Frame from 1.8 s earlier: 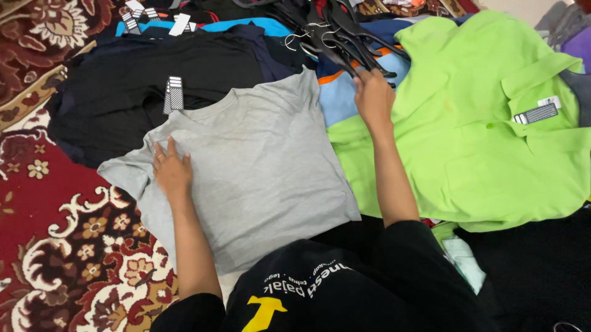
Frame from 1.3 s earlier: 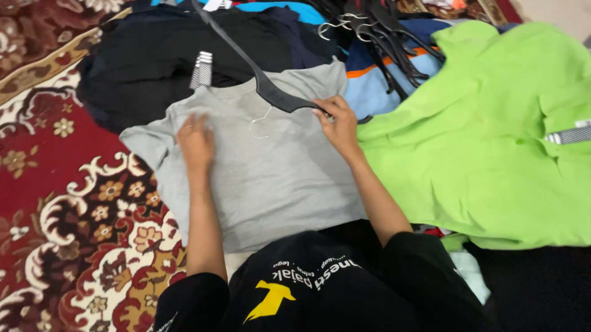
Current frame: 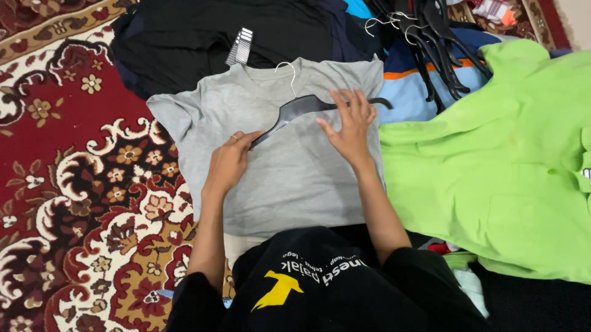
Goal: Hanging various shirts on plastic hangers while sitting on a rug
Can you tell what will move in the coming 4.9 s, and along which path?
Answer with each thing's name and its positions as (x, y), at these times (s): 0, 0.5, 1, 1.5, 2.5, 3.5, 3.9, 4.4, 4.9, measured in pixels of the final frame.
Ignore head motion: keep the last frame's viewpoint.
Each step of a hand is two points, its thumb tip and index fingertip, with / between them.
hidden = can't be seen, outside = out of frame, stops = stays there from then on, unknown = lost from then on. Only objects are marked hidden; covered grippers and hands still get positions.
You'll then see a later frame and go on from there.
gray t-shirt: (282, 152) (282, 152) (290, 143) (287, 142) (279, 147) (280, 149) (278, 146) (282, 148) (282, 153)
black plastic hanger: (303, 106) (345, 81) (333, 65) (330, 64) (291, 68) (243, 66) (233, 66) (238, 72) (258, 70)
left hand: (246, 146)/(264, 136) (228, 87)/(232, 76) (235, 70)/(231, 70) (222, 61)/(226, 66) (252, 80)/(246, 75) (226, 66)/(224, 64) (219, 69)/(216, 67) (220, 76)/(219, 75) (241, 72)/(238, 68)
right hand: (316, 120)/(330, 94) (357, 98)/(370, 86) (346, 83)/(359, 71) (343, 80)/(356, 67) (304, 82)/(314, 66) (292, 75)/(301, 68) (320, 79)/(325, 74) (322, 83)/(315, 68) (281, 81)/(282, 74)

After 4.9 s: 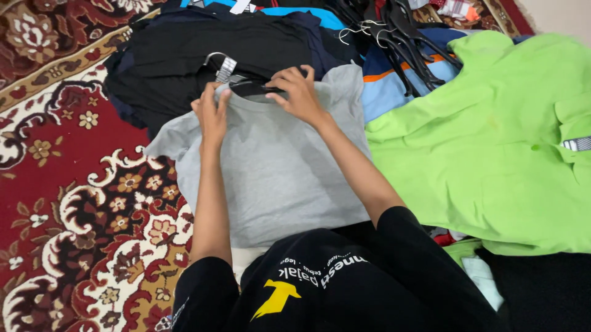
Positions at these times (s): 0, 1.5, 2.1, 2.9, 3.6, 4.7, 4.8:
gray t-shirt: (275, 161) (281, 160) (362, 138) (495, 146) (478, 152) stops
black plastic hanger: (243, 87) (285, 74) (533, 88) outside outside hidden hidden
left hand: (227, 90)/(225, 88) (247, 80)/(238, 73) (294, 169)/(287, 158) (397, 107)/(407, 87) (422, 170)/(429, 146) (179, 134)/(166, 128) (173, 129)/(156, 125)
right hand: (266, 95)/(266, 88) (353, 100)/(351, 89) (543, 175)/(543, 170) outside (477, 157)/(503, 145) (314, 125)/(320, 116) (315, 124)/(320, 119)

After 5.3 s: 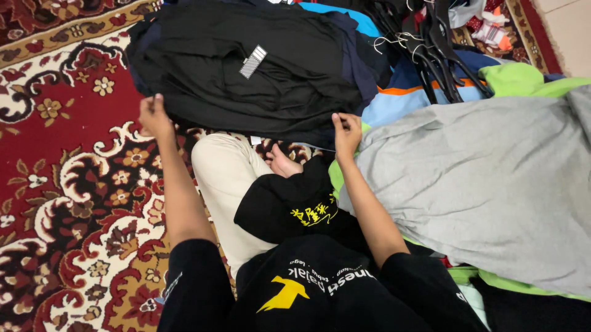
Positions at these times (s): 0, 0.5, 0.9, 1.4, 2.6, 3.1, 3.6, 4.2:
black CHINA t-shirt: (254, 74) (254, 94) (253, 98) (275, 147) (282, 94) (287, 101) (286, 123) (294, 135)
left hand: (158, 93)/(157, 97) (146, 132)/(141, 133) (113, 135)/(114, 138) (155, 115)/(142, 98) (191, 139)/(187, 138) (159, 122)/(156, 122) (194, 172)/(188, 152) (183, 171)/(196, 155)
right hand: (334, 115)/(338, 114) (343, 129)/(345, 124) (382, 119)/(383, 121) (391, 117)/(402, 102) (358, 143)/(364, 142) (392, 121)/(401, 109) (369, 161)/(374, 143) (401, 152)/(397, 142)

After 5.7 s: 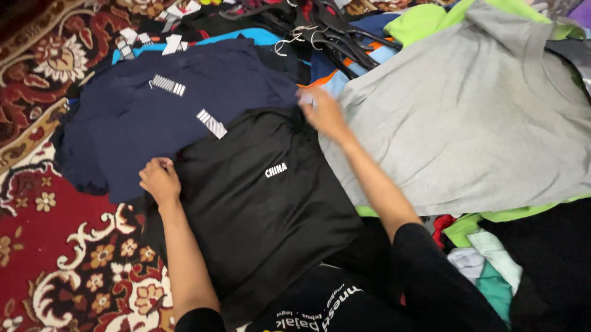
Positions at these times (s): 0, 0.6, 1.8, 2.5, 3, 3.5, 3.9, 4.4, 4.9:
black CHINA t-shirt: (259, 207) (258, 202) (240, 228) (240, 228) (240, 228) (245, 218) (224, 243) (236, 235) (241, 231)
dark plastic hanger: hidden (324, 21) (252, 156) (244, 182) (254, 131) (243, 127) (202, 149) (197, 158) (168, 159)
left hand: (170, 163)/(165, 164) (168, 158)/(169, 158) (237, 184)/(237, 169) (222, 211)/(228, 195) (177, 159)/(166, 157) (177, 154)/(182, 150) (184, 152)/(188, 137) (191, 164)/(180, 159) (161, 171)/(152, 172)
right hand: (299, 102)/(298, 96) (375, 43)/(372, 40) (271, 169)/(271, 145) (233, 171)/(224, 163) (288, 132)/(282, 130) (277, 129)/(271, 127) (235, 147)/(229, 145) (232, 154)/(227, 149) (241, 135)/(253, 131)

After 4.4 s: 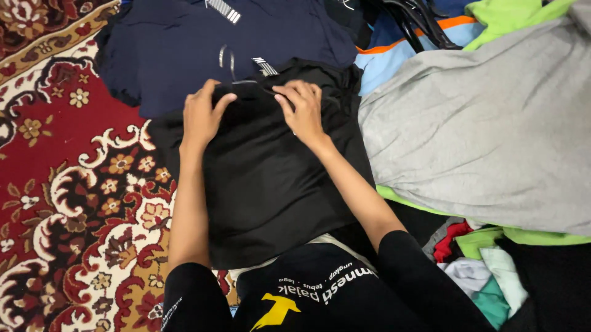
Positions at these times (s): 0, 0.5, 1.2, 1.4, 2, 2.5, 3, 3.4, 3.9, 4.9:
black CHINA t-shirt: (272, 166) (273, 167) (282, 171) (279, 172) (275, 155) (270, 140) (266, 141) (266, 144) (272, 146) (270, 158)
dark plastic hanger: (242, 89) (212, 84) (234, 80) (243, 79) (254, 39) (238, 39) (238, 39) (238, 39) (238, 39) (249, 82)
left hand: (233, 94)/(223, 87) (202, 94)/(193, 92) (224, 87)/(216, 87) (233, 84)/(219, 81) (213, 67)/(205, 61) (211, 67)/(189, 51) (175, 127)/(166, 136) (178, 158)/(173, 167) (165, 163)/(167, 154) (222, 115)/(214, 105)
right hand: (277, 96)/(273, 89) (287, 82)/(299, 82) (294, 83)/(296, 72) (283, 82)/(289, 78) (307, 48)/(309, 38) (308, 93)/(306, 71) (341, 114)/(350, 100) (343, 129)/(357, 125) (368, 118)/(366, 112) (275, 90)/(269, 76)

